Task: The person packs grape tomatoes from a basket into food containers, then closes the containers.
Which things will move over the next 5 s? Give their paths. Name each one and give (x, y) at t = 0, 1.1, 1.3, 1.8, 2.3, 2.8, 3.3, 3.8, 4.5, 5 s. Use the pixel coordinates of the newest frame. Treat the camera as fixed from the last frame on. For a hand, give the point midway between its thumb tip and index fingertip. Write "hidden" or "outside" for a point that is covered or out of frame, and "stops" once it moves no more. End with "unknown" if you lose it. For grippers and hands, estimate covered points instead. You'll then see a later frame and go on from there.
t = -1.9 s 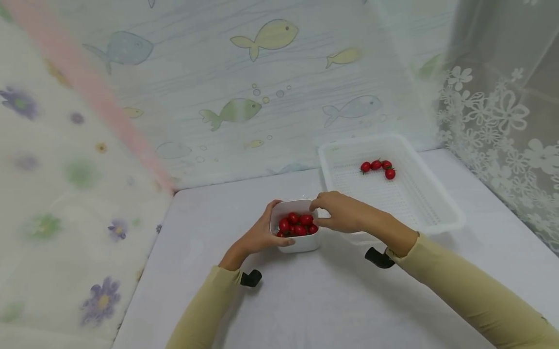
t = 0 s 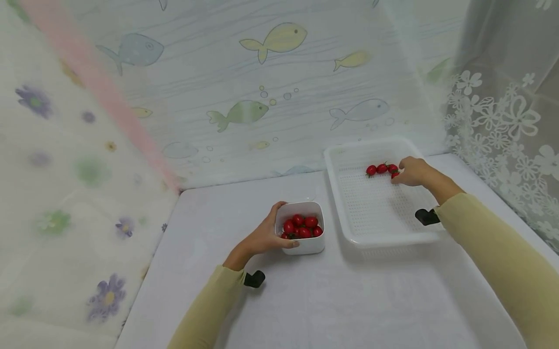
red grape tomato: (395, 175) hidden hidden (390, 183) (391, 184) (389, 180) (385, 179) (379, 181) (371, 181) (365, 186)
right hand: (396, 175) (392, 177) (389, 178) (385, 177) (386, 179) (382, 175) (379, 174) (371, 176) (365, 177) (359, 183)

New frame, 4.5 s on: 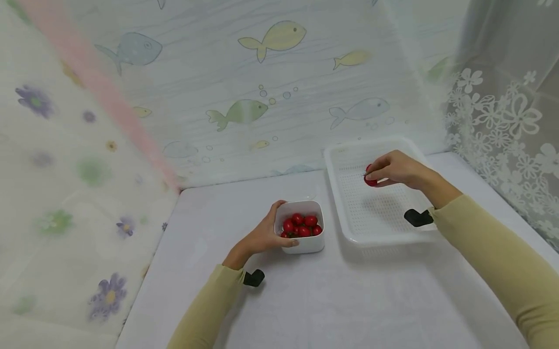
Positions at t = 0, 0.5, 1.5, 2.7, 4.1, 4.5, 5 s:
red grape tomato: (370, 180) (364, 185) (335, 204) hidden hidden hidden hidden
right hand: (364, 176) (359, 182) (330, 200) (291, 219) (338, 190) (360, 175) (370, 166)

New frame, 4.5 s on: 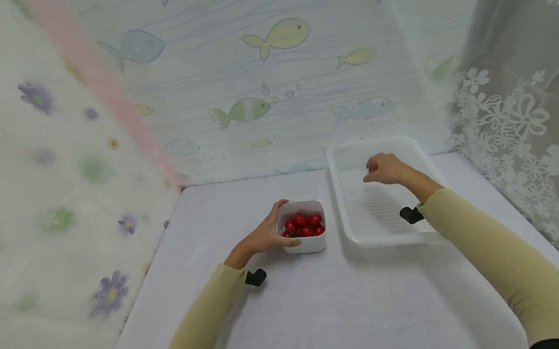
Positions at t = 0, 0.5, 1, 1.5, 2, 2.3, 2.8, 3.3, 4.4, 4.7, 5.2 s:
red grape tomato: (374, 168) (374, 168) (372, 169) (372, 171) (371, 172) (370, 169) (370, 165) (370, 166) (348, 190) (333, 202) (300, 220)
right hand: (363, 175) (373, 166) (370, 166) (371, 168) (370, 169) (369, 165) (365, 160) (365, 162) (343, 189) (328, 200) (296, 222)

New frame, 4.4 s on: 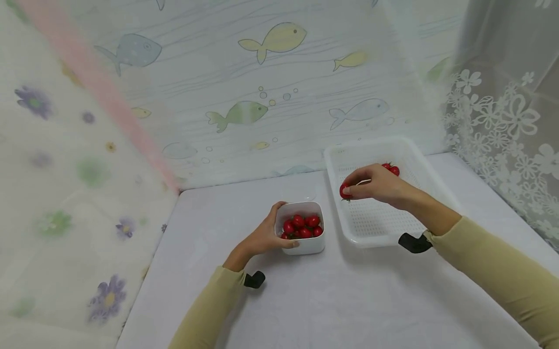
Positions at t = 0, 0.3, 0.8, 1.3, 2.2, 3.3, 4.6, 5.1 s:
red grape tomato: (346, 192) (331, 203) (299, 222) hidden hidden hidden hidden hidden
right hand: (341, 190) (327, 202) (295, 224) (288, 235) (332, 190) (387, 167) (386, 173) (381, 169)

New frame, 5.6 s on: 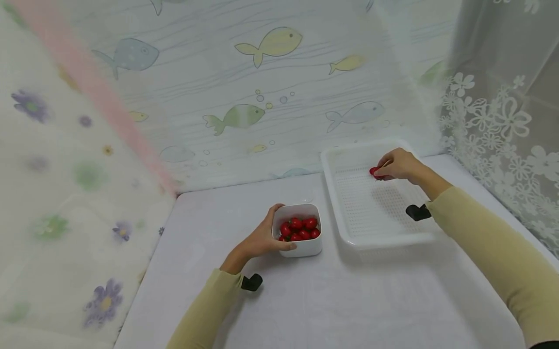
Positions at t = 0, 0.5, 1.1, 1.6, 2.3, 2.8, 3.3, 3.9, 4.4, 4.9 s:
red grape tomato: (379, 175) (377, 178) (364, 183) (344, 195) (308, 219) hidden hidden hidden hidden hidden
right hand: (374, 171) (372, 173) (358, 182) (339, 196) (304, 219) (291, 230) (299, 229) (332, 206) (358, 183) (371, 167)

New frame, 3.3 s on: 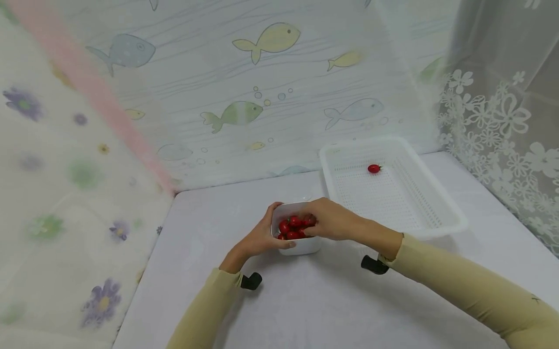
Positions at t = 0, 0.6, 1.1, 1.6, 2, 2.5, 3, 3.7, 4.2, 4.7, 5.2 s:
red grape tomato: (374, 169) (374, 169) (374, 169) (374, 169) (374, 169) (370, 170) (372, 169) (372, 171) (369, 174) (364, 178) (350, 188)
right hand: (298, 228) (331, 204) (357, 181) (369, 165) (370, 167) (370, 171) (370, 170) (370, 173) (366, 175) (362, 180) (348, 191)

